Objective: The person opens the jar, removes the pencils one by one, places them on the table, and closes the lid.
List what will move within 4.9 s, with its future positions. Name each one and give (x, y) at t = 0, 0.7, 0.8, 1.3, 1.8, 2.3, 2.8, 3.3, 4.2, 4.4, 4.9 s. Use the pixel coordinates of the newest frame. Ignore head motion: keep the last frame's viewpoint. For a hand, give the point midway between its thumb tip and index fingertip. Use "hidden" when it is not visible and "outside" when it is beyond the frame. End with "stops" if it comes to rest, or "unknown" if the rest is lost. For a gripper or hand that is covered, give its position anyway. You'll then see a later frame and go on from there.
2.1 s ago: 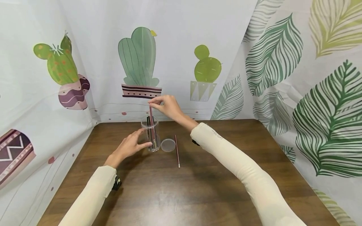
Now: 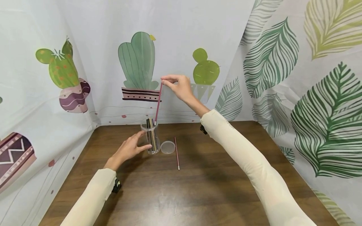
red striped pencil: (159, 102) (172, 112) (174, 114) (178, 126) (180, 136) (181, 141) (181, 148) (179, 151) (177, 153) stops
right hand: (162, 80) (173, 91) (175, 94) (179, 106) (179, 116) (181, 122) (182, 130) (178, 134) (176, 137) stops

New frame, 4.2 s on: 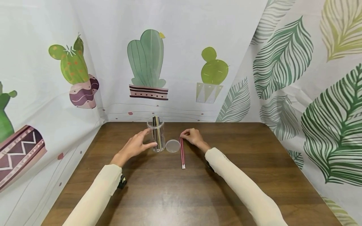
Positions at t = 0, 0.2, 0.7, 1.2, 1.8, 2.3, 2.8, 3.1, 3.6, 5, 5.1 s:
right hand: (181, 136) (181, 137) (181, 136) (183, 136) (182, 128) (178, 121) (172, 112) (166, 111) (158, 115) (154, 120) (154, 120)

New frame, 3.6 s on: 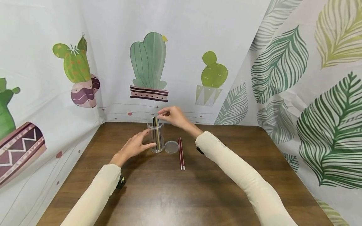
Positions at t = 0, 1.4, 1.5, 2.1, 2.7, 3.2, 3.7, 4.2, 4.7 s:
dark green pencil: hidden hidden hidden (157, 135) (157, 129) (158, 123) (160, 115) (160, 108) (162, 102)
right hand: (158, 116) (154, 120) (155, 121) (154, 120) (154, 112) (156, 104) (159, 94) (160, 87) (164, 80)

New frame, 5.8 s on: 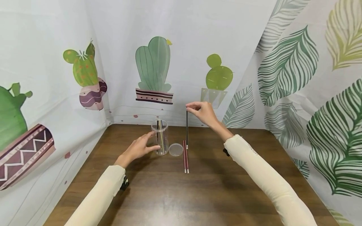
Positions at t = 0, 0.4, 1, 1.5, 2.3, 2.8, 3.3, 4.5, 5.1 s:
dark green pencil: (187, 128) (193, 135) (192, 148) (191, 154) (189, 159) stops
right hand: (187, 107) (193, 115) (193, 128) (192, 136) (188, 143) (187, 143) (188, 143) (185, 133) (175, 121)

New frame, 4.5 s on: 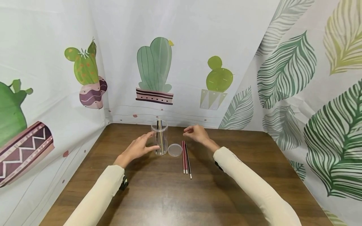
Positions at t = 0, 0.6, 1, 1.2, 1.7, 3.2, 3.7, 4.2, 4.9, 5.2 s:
blue striped pencil: hidden hidden hidden hidden hidden (162, 137) (162, 131) (163, 121) (166, 110) (169, 106)
right hand: (185, 133) (175, 121) (167, 118) (163, 119) (159, 122) (159, 123) (160, 114) (162, 102) (167, 89) (171, 85)

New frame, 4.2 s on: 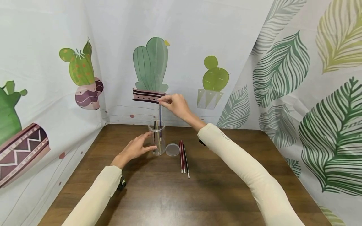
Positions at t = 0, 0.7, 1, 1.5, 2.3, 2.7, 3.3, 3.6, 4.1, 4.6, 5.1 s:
blue striped pencil: (160, 121) (163, 110) (166, 106) (173, 107) (188, 133) (189, 141) (190, 146) (189, 150) (188, 156) (186, 158) (187, 159)
right hand: (159, 102) (163, 89) (168, 85) (175, 86) (189, 114) (189, 122) (191, 127) (191, 132) (187, 139) (185, 141) (184, 143)

